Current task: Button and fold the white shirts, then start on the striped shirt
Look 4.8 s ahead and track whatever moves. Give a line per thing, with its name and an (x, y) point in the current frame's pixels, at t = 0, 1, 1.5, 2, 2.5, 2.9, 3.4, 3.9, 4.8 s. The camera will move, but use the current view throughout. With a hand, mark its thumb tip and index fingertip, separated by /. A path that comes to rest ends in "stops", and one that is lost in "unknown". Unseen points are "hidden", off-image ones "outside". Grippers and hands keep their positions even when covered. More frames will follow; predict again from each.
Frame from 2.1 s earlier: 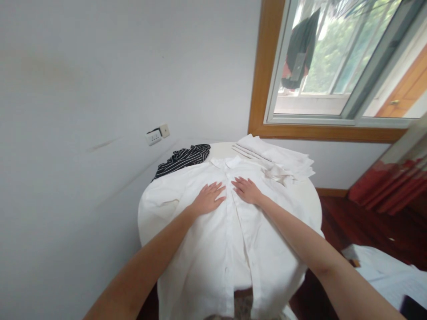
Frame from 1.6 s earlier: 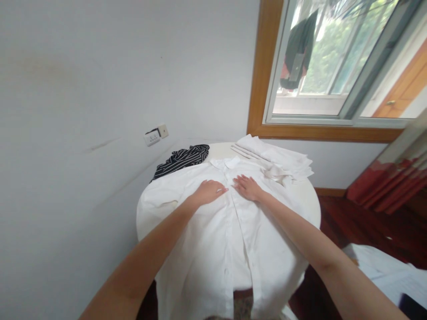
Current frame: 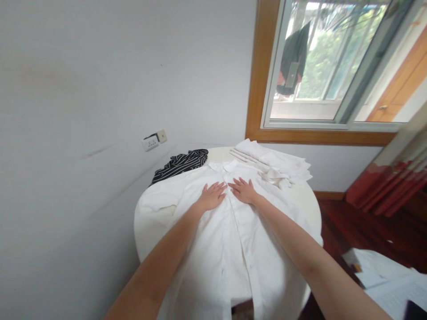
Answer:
left hand: (225, 194)/(228, 187) (224, 196)/(227, 189) (224, 197)/(227, 189) (224, 196)/(226, 190) (223, 197)/(225, 195) (224, 199)/(225, 196) stops

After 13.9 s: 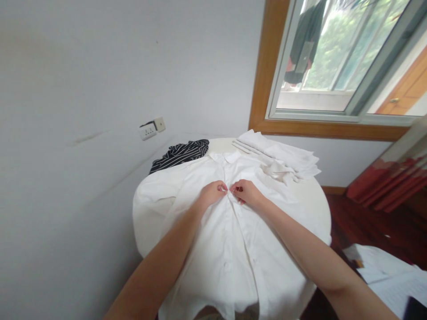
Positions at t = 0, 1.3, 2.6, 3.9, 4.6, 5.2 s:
left hand: (225, 192)/(226, 191) (225, 191)/(226, 190) (221, 184)/(222, 177) (223, 173)/(219, 166) (222, 173)/(219, 166) (224, 189)/(223, 180)
right hand: (235, 193)/(230, 194) (231, 189)/(230, 191) (239, 181)/(239, 174) (229, 174)/(232, 166) (242, 174)/(246, 168) (237, 190)/(236, 182)

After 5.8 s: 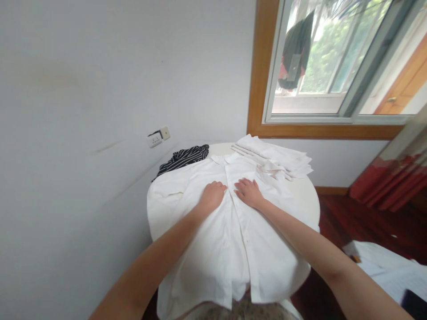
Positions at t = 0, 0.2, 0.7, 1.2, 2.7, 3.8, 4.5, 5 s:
left hand: (224, 191)/(227, 190) (228, 199)/(227, 200) (233, 207)/(226, 208) (232, 207)/(227, 211) (236, 201)/(231, 211) stops
right hand: (236, 191)/(235, 185) (237, 192)/(235, 191) (234, 205)/(239, 208) (235, 210)/(240, 209) (239, 205)/(236, 206) (232, 209)/(234, 208) (233, 206)/(237, 211) (232, 203)/(236, 210)

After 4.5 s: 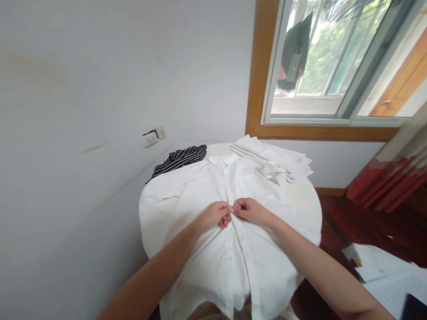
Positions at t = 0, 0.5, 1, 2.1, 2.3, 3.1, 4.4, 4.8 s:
left hand: (236, 208)/(231, 215) (236, 208)/(230, 216) (234, 213)/(228, 217) (224, 191)/(220, 180) (219, 188)/(220, 182) (221, 186)/(218, 179) (225, 233)/(229, 220) (228, 236)/(231, 220)
right hand: (232, 211)/(236, 215) (231, 207)/(235, 215) (230, 208)/(237, 216) (233, 191)/(237, 179) (237, 189)/(240, 180) (240, 185)/(241, 178) (245, 231)/(236, 220) (242, 239)/(236, 221)

